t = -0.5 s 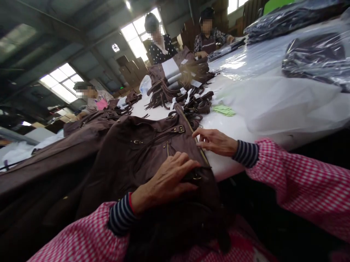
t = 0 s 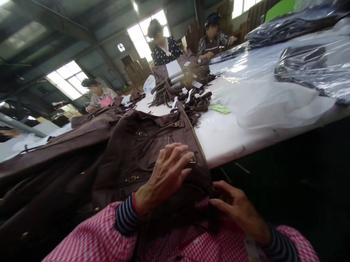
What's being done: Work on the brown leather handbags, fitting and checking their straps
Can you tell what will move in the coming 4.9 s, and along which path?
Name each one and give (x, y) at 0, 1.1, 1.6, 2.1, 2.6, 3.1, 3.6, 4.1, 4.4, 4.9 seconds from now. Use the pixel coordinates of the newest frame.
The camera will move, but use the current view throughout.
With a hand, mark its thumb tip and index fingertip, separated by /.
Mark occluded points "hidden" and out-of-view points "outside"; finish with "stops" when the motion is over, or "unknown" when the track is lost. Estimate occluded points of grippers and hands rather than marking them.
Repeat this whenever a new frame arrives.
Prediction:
brown leather handbag with brass buckles: (159, 156) (168, 160) (171, 160) (171, 153) (179, 155) (177, 155) (178, 157) (179, 157) (177, 157) (175, 158)

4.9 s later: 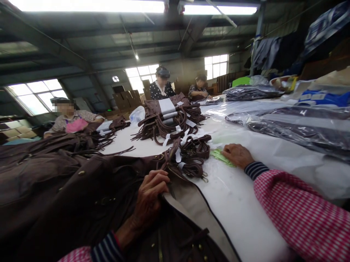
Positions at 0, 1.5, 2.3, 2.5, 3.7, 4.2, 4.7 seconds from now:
brown leather handbag with brass buckles: (161, 231) (133, 251) (137, 257) (133, 256) (142, 260) (143, 256) (132, 251)
small green sticker: hidden (176, 174) (176, 173) (176, 173) (174, 177) (172, 182) (176, 184)
left hand: (163, 189)/(167, 197) (165, 192)/(150, 200) (169, 182)/(170, 185) (164, 179)/(164, 181) (165, 197)/(166, 196) (166, 198)/(171, 195) (164, 195)/(168, 196)
right hand: (222, 151)/(225, 156) (181, 176)/(179, 176) (181, 176)/(179, 175) (180, 177)/(179, 176) (178, 179)/(178, 181) (176, 182)/(176, 185) (178, 182)/(175, 179)

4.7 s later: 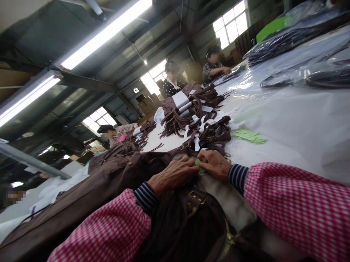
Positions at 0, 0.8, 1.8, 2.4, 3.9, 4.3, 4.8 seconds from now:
brown leather handbag with brass buckles: (180, 217) (180, 217) (183, 222) (190, 225) (189, 210) (192, 204) (194, 205)
small green sticker: (200, 166) (194, 172) hidden hidden hidden hidden hidden
left hand: (190, 176)/(194, 176) (191, 175)/(190, 178) (193, 182)/(192, 184) (194, 183)/(198, 179) (188, 166)/(189, 164) (190, 164)/(191, 166) (187, 163)/(188, 161)
right hand: (201, 165)/(199, 162) (195, 169)/(196, 170) (194, 168)/(193, 171) (204, 178)/(202, 176) (191, 162)/(188, 162) (191, 165)/(186, 163) (244, 146)/(246, 150)

